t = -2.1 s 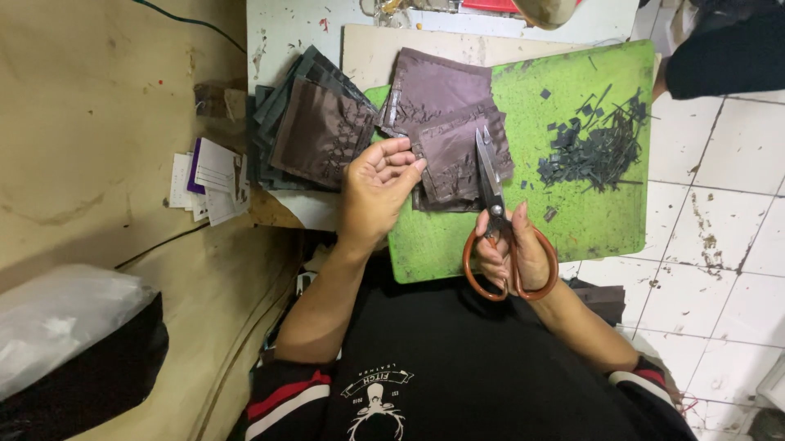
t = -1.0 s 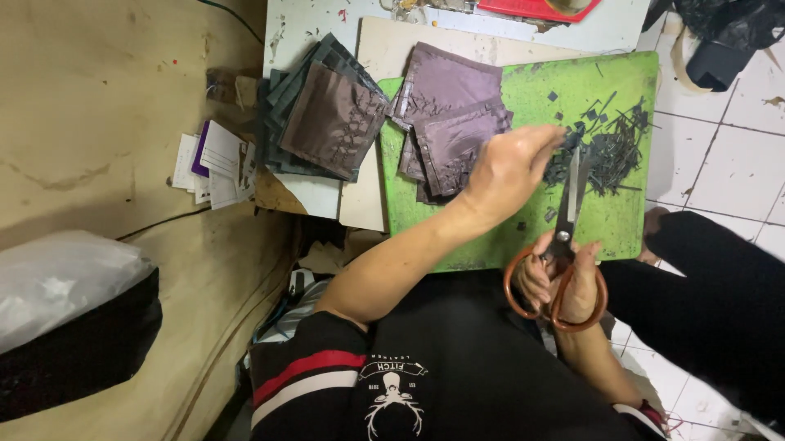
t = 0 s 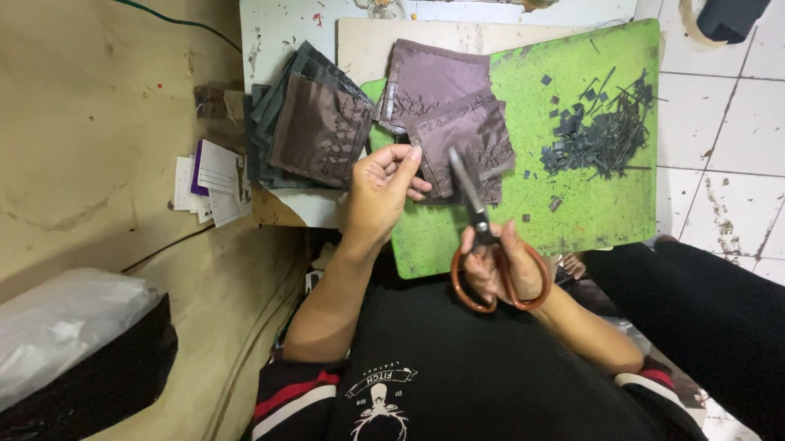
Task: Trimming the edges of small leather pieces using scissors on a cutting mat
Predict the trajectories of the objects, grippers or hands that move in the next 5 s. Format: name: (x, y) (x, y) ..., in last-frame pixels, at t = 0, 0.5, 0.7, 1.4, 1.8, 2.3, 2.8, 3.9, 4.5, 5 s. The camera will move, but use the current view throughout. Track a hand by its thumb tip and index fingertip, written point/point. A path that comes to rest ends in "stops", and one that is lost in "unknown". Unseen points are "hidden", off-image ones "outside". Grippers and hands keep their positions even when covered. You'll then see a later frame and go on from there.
large scissors with orange-brown handles: (485, 233) (461, 235) (462, 235) (461, 234) (463, 234) (465, 235) (465, 237) (467, 238) (462, 234) (459, 233)
right hand: (511, 221)/(459, 244) (486, 222)/(440, 248) (484, 223)/(440, 250) (481, 222)/(441, 251) (480, 221)/(445, 251) (480, 221)/(448, 253) (477, 224)/(451, 258) (482, 229)/(454, 258) (487, 218)/(444, 253) (477, 218)/(441, 252)

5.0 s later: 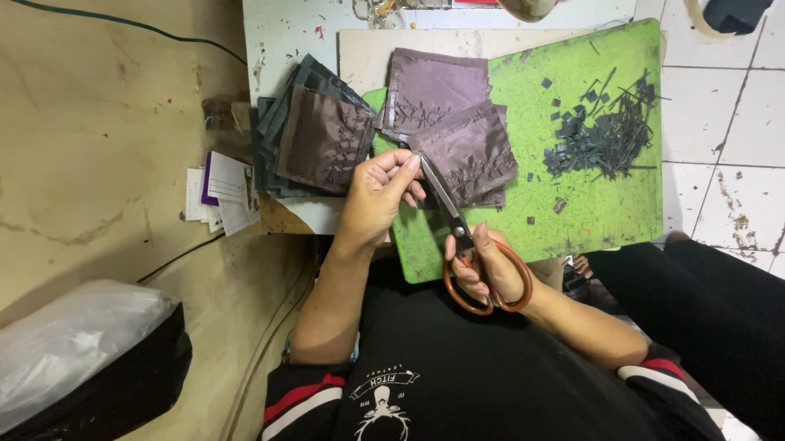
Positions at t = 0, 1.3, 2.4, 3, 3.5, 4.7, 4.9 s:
large scissors with orange-brown handles: (461, 236) (463, 237) (506, 217) (509, 218) (524, 230) (548, 214) (552, 211)
mauve-brown fabric-lined leather piece: (466, 154) (465, 153) (459, 153) (438, 89) stops
left hand: (416, 159)/(422, 163) (417, 161)/(425, 168) (427, 158)/(424, 160) (308, 186)/(291, 190) (526, 180)/(502, 124) (527, 156)/(533, 168) (535, 153)/(533, 165)
right hand: (478, 221)/(444, 256) (484, 223)/(447, 257) (536, 202)/(486, 232) (540, 205)/(489, 230) (553, 222)/(502, 241) (575, 208)/(522, 224) (578, 205)/(524, 222)

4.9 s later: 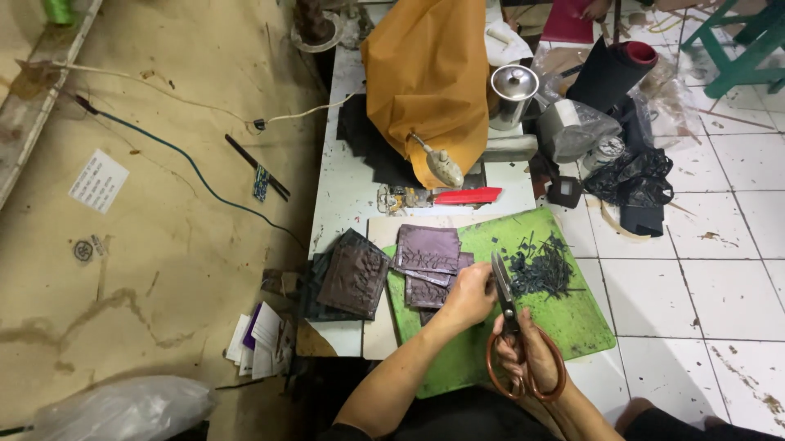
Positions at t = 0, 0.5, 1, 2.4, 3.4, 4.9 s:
large scissors with orange-brown handles: (510, 317) (521, 311) (517, 307) (510, 260) (545, 253) (454, 300)
mauve-brown fabric-lined leather piece: (427, 249) (427, 249) (431, 246) (452, 285) (489, 273) (452, 279)
left hand: (492, 283)/(492, 290) (503, 278)/(515, 270) (454, 249)/(428, 233) (414, 273)/(422, 269) (434, 289)/(431, 273) (439, 310)/(440, 304)
right hand: (525, 309)/(495, 330) (535, 303)/(504, 325) (532, 300)/(501, 322) (485, 272)/(491, 260) (515, 259)/(526, 251) (441, 307)/(450, 292)

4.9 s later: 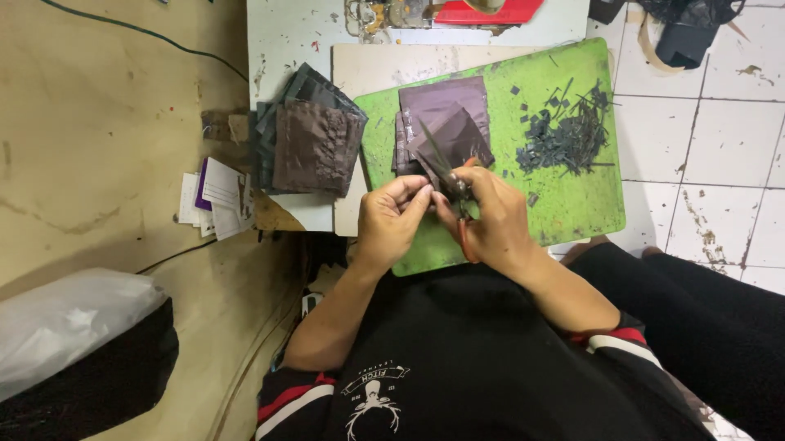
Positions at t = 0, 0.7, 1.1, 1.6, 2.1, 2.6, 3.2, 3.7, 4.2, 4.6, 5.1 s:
large scissors with orange-brown handles: (455, 187) (467, 178) (469, 169) (467, 172) (470, 175) stops
right hand: (435, 196)/(451, 178) (444, 184)/(446, 163) (447, 173)/(448, 156) (437, 176)/(450, 161) (449, 171)/(451, 160) (443, 178)/(452, 162) (447, 178)/(447, 165) (446, 180)/(452, 162) stops

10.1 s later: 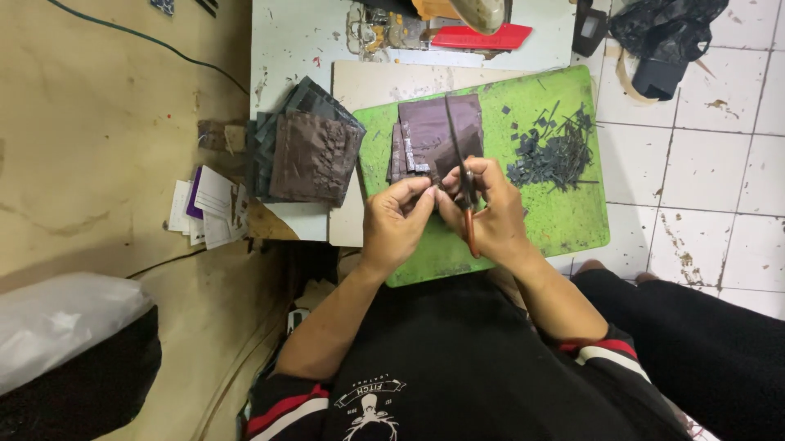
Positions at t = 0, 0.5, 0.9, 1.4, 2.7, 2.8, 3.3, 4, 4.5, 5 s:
large scissors with orange-brown handles: (467, 190) (463, 191) (461, 190) (461, 185) (461, 186) (462, 188) (463, 184) (461, 171) (471, 217) (450, 262)
mauve-brown fabric-lined leather piece: (455, 157) (462, 155) (459, 158) (449, 177) (446, 182) (446, 183) (445, 185) (441, 187) (434, 166) (448, 158)
left hand: (430, 191)/(435, 181) (433, 195)/(437, 183) (428, 186)/(435, 185) (427, 188)/(433, 188) (430, 189)/(433, 178) (428, 188)/(433, 178) (432, 189)/(436, 181) (429, 177)/(434, 174) (389, 155)/(392, 154) (394, 160)/(397, 160)
right hand: (436, 193)/(453, 175) (440, 187)/(454, 175) (444, 187)/(453, 177) (448, 186)/(450, 169) (440, 181)/(452, 169) (438, 185)/(452, 173) (439, 181)/(451, 168) (442, 175)/(447, 159) (478, 226)/(453, 232) (473, 256)/(435, 277)

